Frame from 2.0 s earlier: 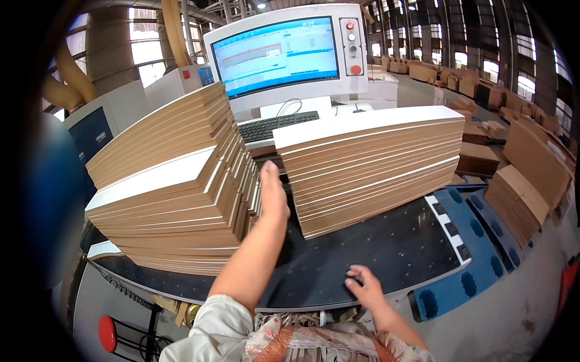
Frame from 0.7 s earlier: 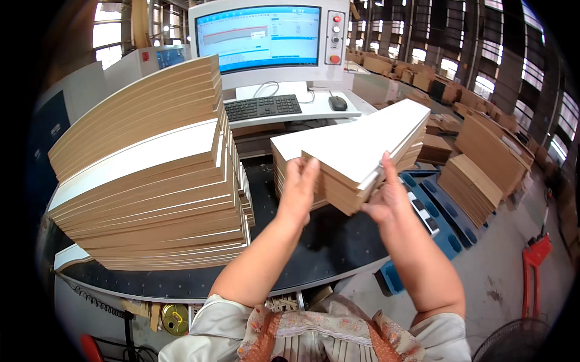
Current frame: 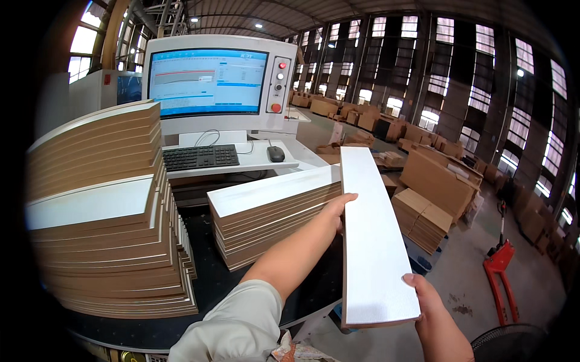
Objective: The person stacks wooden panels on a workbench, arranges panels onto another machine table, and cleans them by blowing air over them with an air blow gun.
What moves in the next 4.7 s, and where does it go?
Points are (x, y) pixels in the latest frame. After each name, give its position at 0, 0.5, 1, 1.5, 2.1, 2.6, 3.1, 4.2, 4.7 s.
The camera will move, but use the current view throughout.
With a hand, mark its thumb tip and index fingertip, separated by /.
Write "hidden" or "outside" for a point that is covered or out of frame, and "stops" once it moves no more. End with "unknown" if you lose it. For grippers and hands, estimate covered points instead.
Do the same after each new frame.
thick bundle of white-faced wooden panels: (373, 231) (369, 209) (219, 137) (148, 178) (65, 196) (73, 179) (68, 178) (85, 175) (85, 175)
left hand: (356, 190)/(363, 202) (349, 195)/(359, 188) (225, 166)/(257, 143) (175, 199)/(200, 179) unknown
right hand: (411, 274)/(395, 277) (424, 294)/(416, 262) (396, 260)/(414, 212) (332, 218)/(295, 172) (185, 193)/(163, 134) (219, 162)/(215, 141) (186, 167)/(194, 150) (178, 184)/(186, 158) (265, 254)/(261, 251)

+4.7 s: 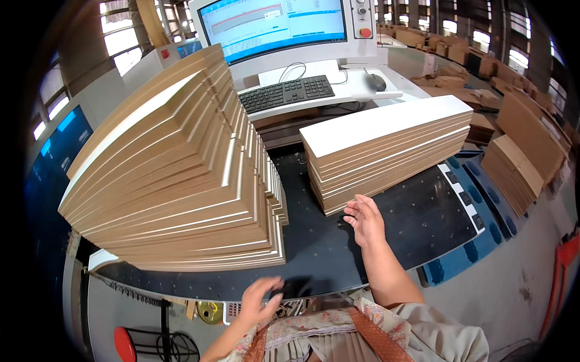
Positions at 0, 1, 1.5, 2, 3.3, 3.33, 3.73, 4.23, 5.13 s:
bundle of white-faced wooden panels: (390, 134) (420, 137) (429, 182) (470, 203) (104, 125) (103, 128) (74, 153) stops
left hand: (281, 297)/(278, 279) (306, 146)/(291, 140) (364, 218)/(358, 201) (453, 158)/(460, 169) (200, 77)/(243, 28) (198, 87)/(243, 41) (107, 218)/(75, 187) (131, 178)/(87, 159) (110, 182)/(76, 171)
right hand: (362, 201)/(358, 197) (375, 166)/(358, 176) (436, 192)/(420, 189) (490, 248)/(476, 244) unknown

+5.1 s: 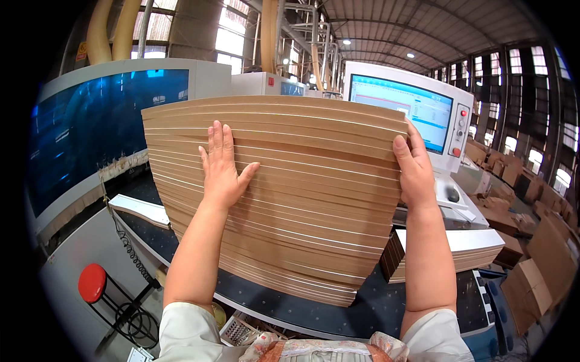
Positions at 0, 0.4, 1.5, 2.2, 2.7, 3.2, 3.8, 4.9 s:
bundle of white-faced wooden panels: (276, 116) (286, 111) (330, 113) (314, 102) (314, 102) hidden hidden hidden
left hand: (257, 164)/(226, 126) (258, 161)/(225, 124) (343, 103)/(326, 100) (315, 112)/(295, 81) (299, 337)/(283, 323) (239, 332)/(245, 323) (150, 343)/(161, 336) (119, 319)/(116, 320)
right hand: (401, 139)/(400, 121) (415, 148)/(405, 134) (385, 231)/(393, 191) (400, 331)/(404, 314) (404, 330)/(407, 313) (391, 330)/(390, 313) (201, 340)/(202, 341) (137, 214)/(140, 208)

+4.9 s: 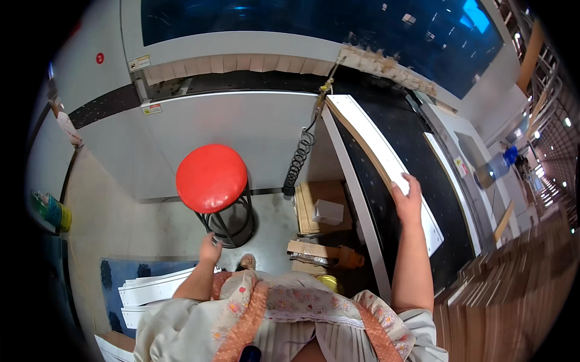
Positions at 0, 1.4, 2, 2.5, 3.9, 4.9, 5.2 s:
red-seated stool: (216, 192) (183, 189) (161, 194) hidden hidden hidden hidden
curved white panel with drilled holes: (458, 190) (458, 190) (458, 190) (458, 190) (452, 177) (426, 171) (409, 180)
left hand: (222, 244)/(215, 235) (210, 188)/(208, 186) (198, 199)/(192, 189) (306, 137)/(319, 126) (419, 157)/(418, 146) (416, 157)/(421, 147) (399, 156)/(410, 151)
right hand: (394, 186)/(403, 177) (408, 188)/(419, 188) (411, 191)/(419, 191) (402, 218)/(410, 222) (371, 210)/(393, 208) stops

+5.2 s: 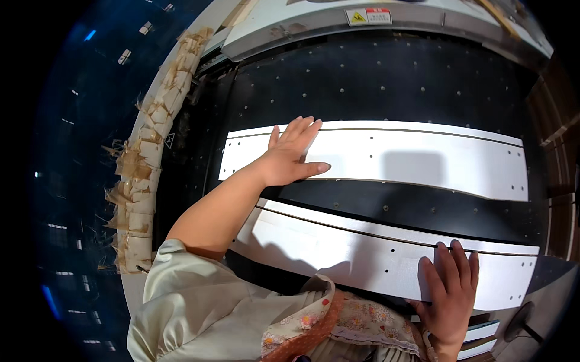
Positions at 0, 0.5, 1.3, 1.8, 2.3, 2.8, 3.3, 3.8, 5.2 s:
curved white panel with drilled holes: (376, 154) (386, 158) (405, 160) stops
thin wooden offcut strip: hidden hidden hidden hidden hidden (234, 91) (238, 89) (248, 87) (484, 289)
left hand: (326, 167)/(316, 123) (319, 182)/(311, 127) (261, 106)/(241, 96) (216, 88)/(204, 100) (221, 87)/(209, 102) (278, 87)/(270, 75) (254, 83)/(252, 72) (232, 104)/(232, 103) (413, 296)/(442, 282)
right hand: (416, 303)/(431, 265) (432, 293)/(429, 271) (419, 295)/(449, 252) (436, 286)/(460, 246) (440, 286)/(461, 245) (429, 280)/(459, 249) (425, 273)/(452, 244) (419, 266)/(443, 238) (475, 290)/(470, 288)

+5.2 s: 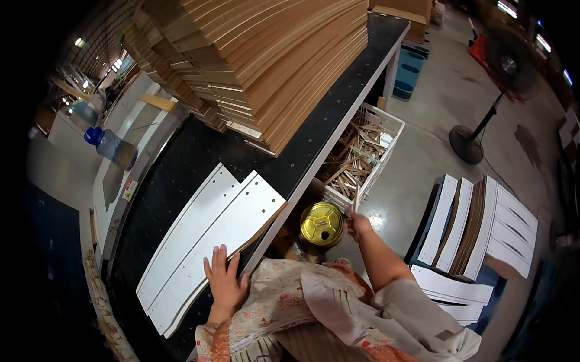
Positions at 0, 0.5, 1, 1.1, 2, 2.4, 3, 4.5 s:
rectangular white panel: hidden hidden hidden outside outside hidden hidden (135, 235)
left hand: (246, 277)/(237, 255) (231, 290)/(202, 275) (236, 289)/(205, 281) (236, 288)/(207, 280) (236, 286)/(209, 279) (213, 284)/(184, 275) unknown
right hand: (350, 214)/(347, 219) (330, 207)/(328, 208) outside unknown

